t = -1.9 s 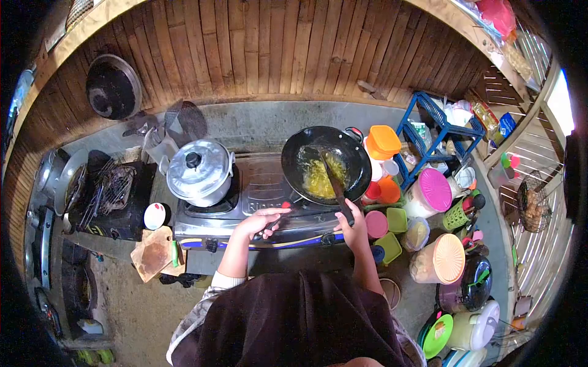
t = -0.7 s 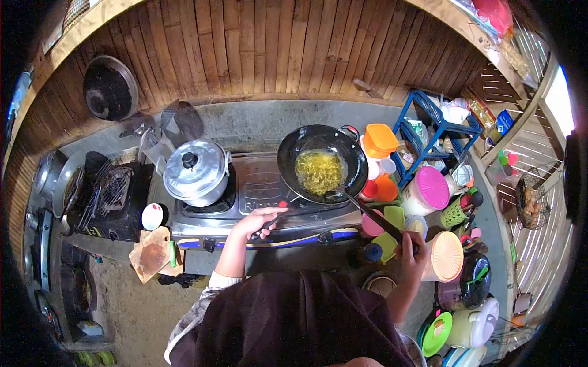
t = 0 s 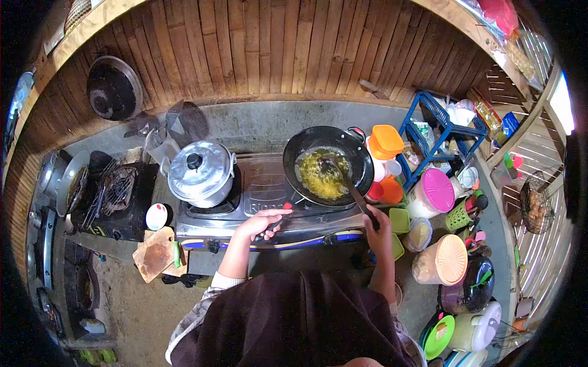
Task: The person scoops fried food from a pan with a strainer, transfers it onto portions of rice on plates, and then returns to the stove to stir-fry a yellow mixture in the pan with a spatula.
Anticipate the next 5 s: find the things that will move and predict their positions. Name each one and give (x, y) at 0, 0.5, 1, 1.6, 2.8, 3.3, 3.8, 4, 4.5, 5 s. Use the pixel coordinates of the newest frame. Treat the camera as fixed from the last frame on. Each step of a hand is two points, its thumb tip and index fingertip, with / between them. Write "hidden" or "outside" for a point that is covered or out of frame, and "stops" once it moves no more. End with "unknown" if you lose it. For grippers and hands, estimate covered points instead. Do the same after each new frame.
metal spatula with dark handle: (354, 193) (345, 191) (362, 216) (362, 208) (359, 197) (374, 215) (379, 217) (369, 211) (348, 194) (357, 194)
left hand: (281, 215)/(290, 208) (280, 214)/(290, 208) (281, 218)/(289, 206) (274, 210)/(283, 216) (276, 212)/(285, 216) (277, 212)/(284, 217) (277, 214)/(284, 218) stops
right hand: (367, 217)/(369, 207) (361, 217)/(363, 205) (392, 240)/(392, 231) (391, 243)/(392, 234) (371, 224)/(376, 211) (403, 246)/(405, 235) (407, 247)/(409, 236) (398, 241)/(400, 232) (368, 220)/(371, 210) (371, 218)/(374, 209)

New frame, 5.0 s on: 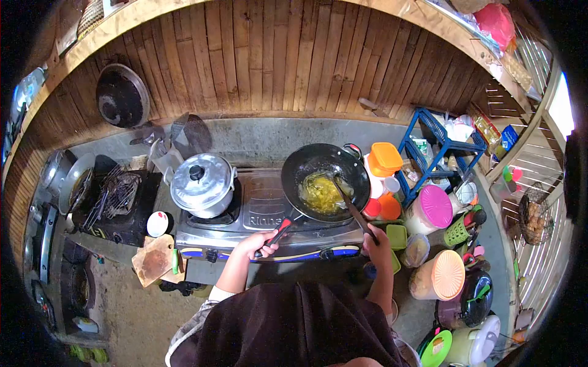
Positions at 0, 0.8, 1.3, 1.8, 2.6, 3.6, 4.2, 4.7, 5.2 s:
metal spatula with dark handle: (354, 210) (376, 232) (383, 236) (380, 237) (346, 202) (373, 231) (366, 230) (340, 208) (349, 214)
right hand: (367, 234)/(370, 225) (400, 267)/(404, 254) (407, 272)/(411, 261) (406, 271)/(409, 260) (360, 226)/(365, 217) (406, 257)/(406, 252) (394, 254)/(394, 248) (349, 236)/(354, 225) (357, 240)/(363, 229)

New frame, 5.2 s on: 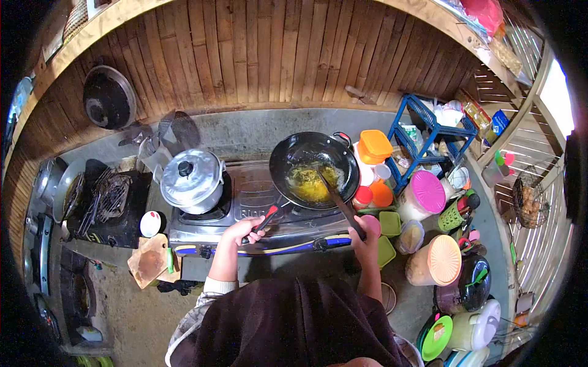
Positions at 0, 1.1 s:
metal spatula with dark handle: (340, 202) (352, 209)
right hand: (350, 228)/(355, 216) (371, 232)/(373, 225)

